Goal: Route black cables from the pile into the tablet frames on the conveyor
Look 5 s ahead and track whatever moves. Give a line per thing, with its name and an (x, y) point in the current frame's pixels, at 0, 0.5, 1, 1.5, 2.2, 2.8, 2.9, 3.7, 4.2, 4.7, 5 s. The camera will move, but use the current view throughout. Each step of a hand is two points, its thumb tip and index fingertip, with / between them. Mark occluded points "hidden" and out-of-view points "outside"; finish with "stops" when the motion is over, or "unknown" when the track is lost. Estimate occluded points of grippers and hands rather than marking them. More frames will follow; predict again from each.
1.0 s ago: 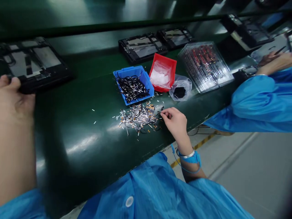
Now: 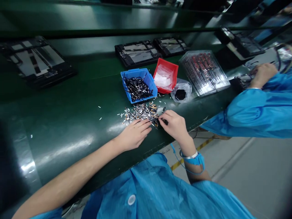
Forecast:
thin black cable: hidden (160, 121) (162, 119) (167, 122) (157, 112) (137, 101) (135, 102) (133, 102) (132, 102) (138, 100) (133, 103)
left hand: (147, 134)/(151, 129) (145, 134)/(151, 129) (145, 134)/(150, 130) (146, 136)/(153, 129) (147, 115)/(153, 118) (140, 105)/(144, 112) (140, 105)/(142, 113) (91, 74)/(98, 79) (130, 100)/(136, 112) (138, 106)/(137, 112) (136, 108)/(137, 115)
right hand: (161, 118)/(160, 121) (160, 121)/(160, 122) (167, 117)/(165, 121) (175, 124)/(172, 126) (167, 114)/(160, 117) (143, 102)/(135, 102) (142, 103)/(134, 105) (132, 125)/(133, 128) (134, 105)/(141, 108) (141, 100)/(141, 99) (136, 105)/(130, 104)

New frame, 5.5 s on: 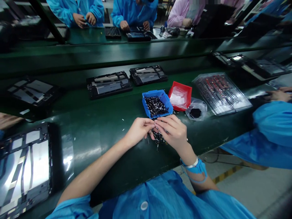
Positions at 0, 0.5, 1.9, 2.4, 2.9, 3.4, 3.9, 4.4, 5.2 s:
black tablet frame with silver interior: (109, 85) (109, 85) (92, 84) (112, 78) (127, 73) (130, 73) (108, 146) (125, 146) (125, 146)
black tablet frame with silver interior: (148, 75) (148, 75) (148, 75) (148, 75) (148, 75) (154, 70) (111, 157) hidden hidden
thin black cable: (155, 122) (159, 118) (162, 114) (163, 114) (166, 116) (165, 115) (156, 123) (108, 149) (107, 147)
left hand: (156, 125)/(159, 128) (155, 124)/(157, 126) (70, 86)/(66, 89) unknown
right hand: (157, 124)/(155, 124) (164, 118)/(159, 118) (166, 113)/(162, 111) (168, 115)/(164, 112) (172, 116)/(169, 113) (172, 115)/(167, 113) (156, 124)/(155, 123) (103, 151)/(102, 146) (108, 141)/(102, 139)

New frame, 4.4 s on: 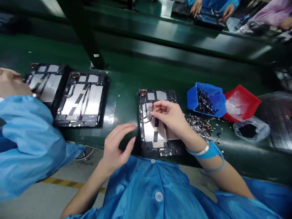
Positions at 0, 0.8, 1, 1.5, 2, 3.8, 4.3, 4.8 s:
thin black cable: hidden hidden hidden hidden hidden (218, 143) (254, 150) (229, 119)
left hand: (133, 138)/(137, 131) (139, 130)/(142, 122) (140, 130)/(142, 122) (145, 135)/(146, 120) (145, 136)/(146, 119) unknown
right hand: (150, 113)/(149, 108) (153, 108)/(148, 104) (157, 110)/(152, 108) (154, 118)/(148, 116) (159, 108)/(149, 103) (223, 144)/(220, 143) (270, 151)/(262, 153) (237, 124)/(230, 119)

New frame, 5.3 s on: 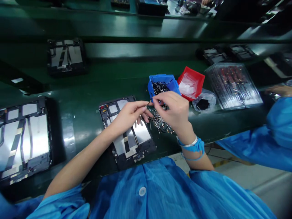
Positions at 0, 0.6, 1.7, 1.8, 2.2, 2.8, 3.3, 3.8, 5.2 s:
thin black cable: (151, 102) (143, 108) (111, 129) (109, 131) (110, 128) (110, 129) (110, 129) (110, 129) (112, 127)
left hand: (147, 107)/(154, 106) (145, 112)/(146, 97) (89, 141)/(93, 131) (94, 147)/(98, 136) (101, 152)/(108, 139) (101, 151)/(108, 138) (101, 150)/(108, 138) (101, 149)/(109, 139) (103, 152)/(112, 137)
right hand: (158, 97)/(153, 100) (143, 109)/(140, 111) (108, 129)/(110, 125) (106, 130)/(107, 126) (109, 126)/(106, 125) (110, 127)/(107, 126) (110, 126)/(107, 125) (110, 125)/(109, 127) (122, 129)/(112, 124)

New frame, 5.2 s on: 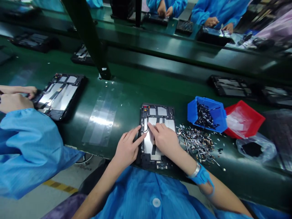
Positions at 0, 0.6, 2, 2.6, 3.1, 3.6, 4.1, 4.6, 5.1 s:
black tablet frame with silver interior: (158, 136) (156, 137) (115, 51) stops
thin black cable: hidden hidden (231, 139) (202, 134) (195, 127) (194, 127) (222, 119) (207, 125) (220, 126)
left hand: (134, 142)/(146, 134) (141, 151)/(139, 136) (192, 123)/(194, 121) (200, 125)/(195, 138) (197, 131)/(197, 136) (190, 131)/(197, 132) (190, 126)/(192, 126) (190, 127)/(190, 128) (191, 127)/(191, 128)
right hand: (155, 132)/(147, 123) (172, 154)/(172, 140) (232, 141)/(231, 145) (212, 137)/(204, 138) (199, 131)/(196, 129) (201, 128)/(195, 127) (225, 124)/(219, 120) (209, 127)/(207, 127) (225, 127)/(224, 125)

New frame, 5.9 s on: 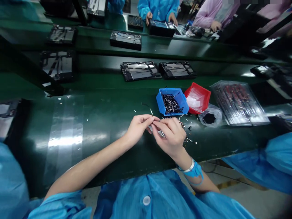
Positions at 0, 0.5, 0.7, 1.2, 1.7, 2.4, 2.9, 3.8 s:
black tablet frame with silver interior: (141, 71) (141, 71) (141, 71) (141, 71) (141, 71) (126, 67) (127, 87) (130, 140)
thin black cable: (150, 113) (155, 118) (157, 120) (156, 122) (160, 115) (168, 111) (171, 116) (118, 135)
left hand: (159, 118)/(160, 124) (157, 124)/(156, 130) (155, 125)/(157, 131) (155, 126)/(160, 115) (159, 126)/(158, 108) (108, 64)/(109, 68) unknown
right hand: (156, 123)/(154, 123) (159, 120)/(156, 121) (163, 118)/(159, 120) (157, 125)/(154, 125) (168, 118)/(162, 114) (173, 115)/(169, 113) (175, 117)/(171, 118) (117, 136)/(116, 134)

